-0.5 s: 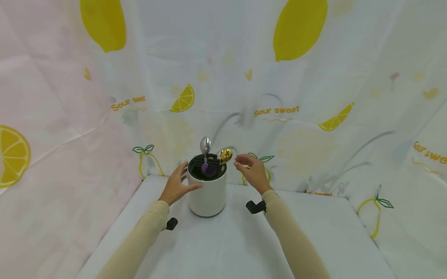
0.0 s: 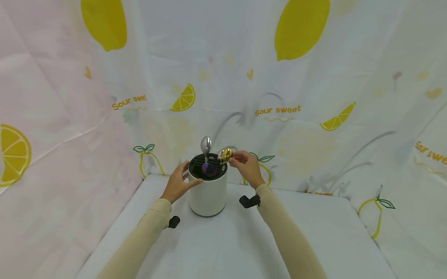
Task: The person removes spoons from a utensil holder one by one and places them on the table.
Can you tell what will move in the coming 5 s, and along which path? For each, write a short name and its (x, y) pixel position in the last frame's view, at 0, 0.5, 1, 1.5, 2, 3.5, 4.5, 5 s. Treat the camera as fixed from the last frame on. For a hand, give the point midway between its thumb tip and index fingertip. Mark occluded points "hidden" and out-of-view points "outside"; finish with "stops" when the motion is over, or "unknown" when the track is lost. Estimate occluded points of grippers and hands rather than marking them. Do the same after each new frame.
gold spoon: (226, 156) (225, 156) (224, 156) (225, 154) (224, 149) (258, 171) (251, 207) (251, 215)
right hand: (227, 158) (226, 157) (225, 157) (225, 155) (226, 146) (266, 149) (256, 184) (254, 193)

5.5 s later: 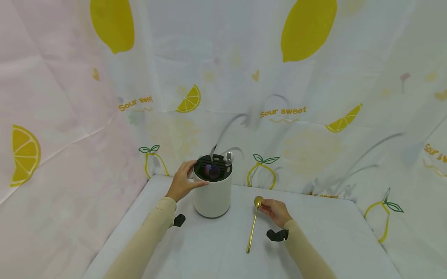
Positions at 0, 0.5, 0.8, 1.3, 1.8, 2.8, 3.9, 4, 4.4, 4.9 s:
gold spoon: (254, 222) (253, 227) (254, 229) (253, 230) stops
right hand: (257, 202) (256, 206) (256, 209) (255, 210) (260, 210) (244, 173) (226, 161) (226, 161) (227, 156) (231, 146)

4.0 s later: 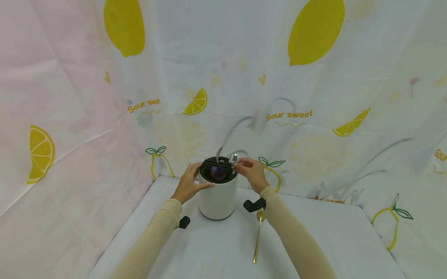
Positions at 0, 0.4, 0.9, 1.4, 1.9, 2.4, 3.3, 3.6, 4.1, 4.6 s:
small silver spoon: (233, 160) (234, 158) (234, 157) (245, 149) (259, 153) (268, 168) (277, 199) (278, 210) (278, 222) (276, 229)
right hand: (231, 163) (233, 158) (237, 149) (255, 135) (268, 138) (276, 151) (282, 180) (282, 190) (280, 203) (278, 210)

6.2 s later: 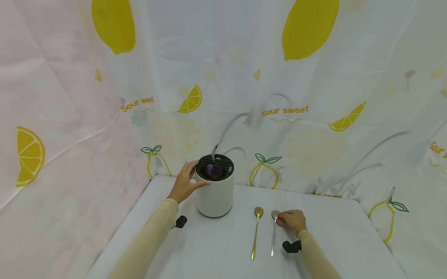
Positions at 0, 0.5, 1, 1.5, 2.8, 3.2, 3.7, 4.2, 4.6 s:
small silver spoon: (274, 232) (276, 244) stops
dark purple spoon: (216, 170) (216, 170) (216, 170) (216, 170) (217, 170) (216, 169) (217, 169) (220, 167) (223, 163)
right hand: (275, 216) (280, 216) (272, 197) (253, 179) (215, 171) (215, 172) (216, 172) (219, 170) (223, 164)

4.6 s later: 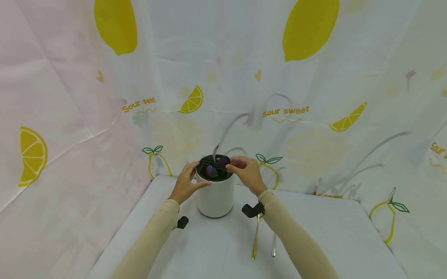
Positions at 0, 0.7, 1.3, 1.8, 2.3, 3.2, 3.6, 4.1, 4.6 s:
dark purple spoon: (223, 164) (232, 154) (252, 146) (263, 158) (278, 171) (290, 196) (294, 207) (293, 220) (291, 227)
right hand: (223, 164) (236, 146) (260, 133) (273, 142) (287, 153) (296, 174) (298, 184) (296, 196) (292, 204)

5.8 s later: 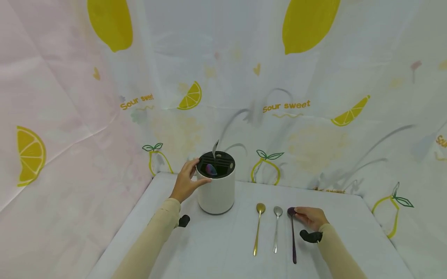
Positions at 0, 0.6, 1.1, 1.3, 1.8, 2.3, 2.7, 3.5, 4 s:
dark purple spoon: (293, 233) (295, 234) (294, 238) (291, 244) stops
right hand: (292, 211) (291, 212) (293, 215) (296, 216) (301, 217) (291, 200) (269, 181) (226, 158) (213, 154)

